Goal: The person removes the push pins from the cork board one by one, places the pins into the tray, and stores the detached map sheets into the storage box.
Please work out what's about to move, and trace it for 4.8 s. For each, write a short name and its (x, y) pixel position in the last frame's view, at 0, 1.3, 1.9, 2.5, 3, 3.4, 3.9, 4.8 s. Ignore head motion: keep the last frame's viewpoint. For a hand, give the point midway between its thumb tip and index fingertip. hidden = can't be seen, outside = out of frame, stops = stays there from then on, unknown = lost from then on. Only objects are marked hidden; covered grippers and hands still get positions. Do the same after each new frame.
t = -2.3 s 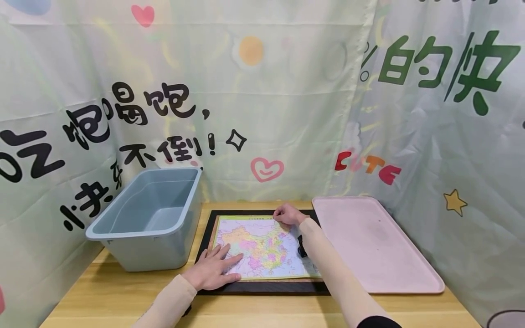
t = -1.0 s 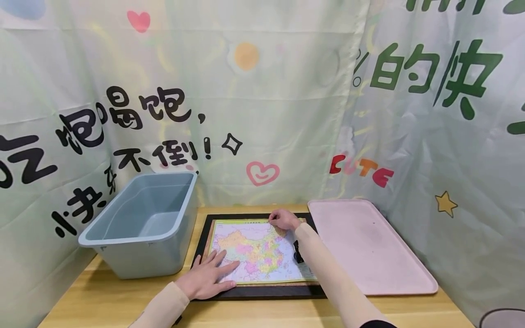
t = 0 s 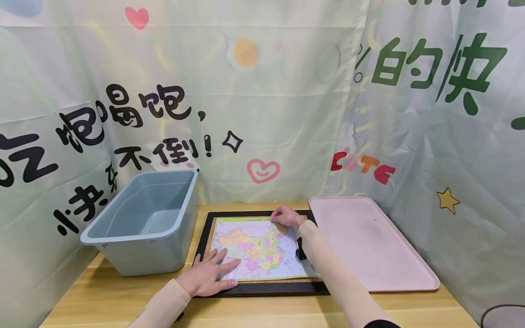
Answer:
small push pin: (272, 220) (282, 222) (298, 221) (324, 222) (329, 225) (330, 226) (331, 227) hidden
right hand: (275, 221) (286, 224) (302, 222) (329, 224) (334, 228) (336, 229) (336, 229) (320, 234)

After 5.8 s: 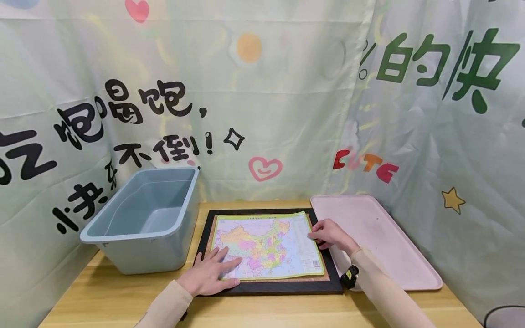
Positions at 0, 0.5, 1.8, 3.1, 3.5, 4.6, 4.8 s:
colorful map sheet with green border: (264, 244) (264, 243) (261, 232) (261, 199) (259, 189) (243, 184) (239, 183)
right hand: (315, 237) (313, 234) (308, 222) (315, 198) (313, 190) (296, 180) (291, 178)

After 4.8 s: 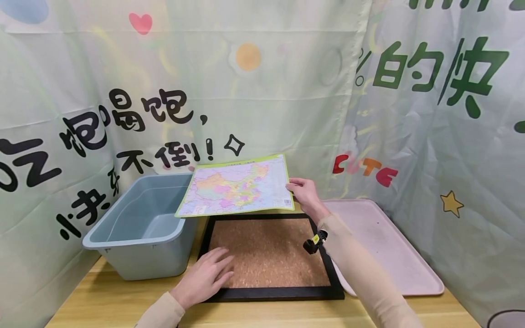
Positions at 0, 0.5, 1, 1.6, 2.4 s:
colorful map sheet with green border: (239, 188) (227, 187) (217, 188) (208, 190) (193, 195)
left hand: (237, 267) (241, 275) (245, 280) stops
right hand: (290, 182) (278, 178) (268, 175) (259, 173) (240, 173)

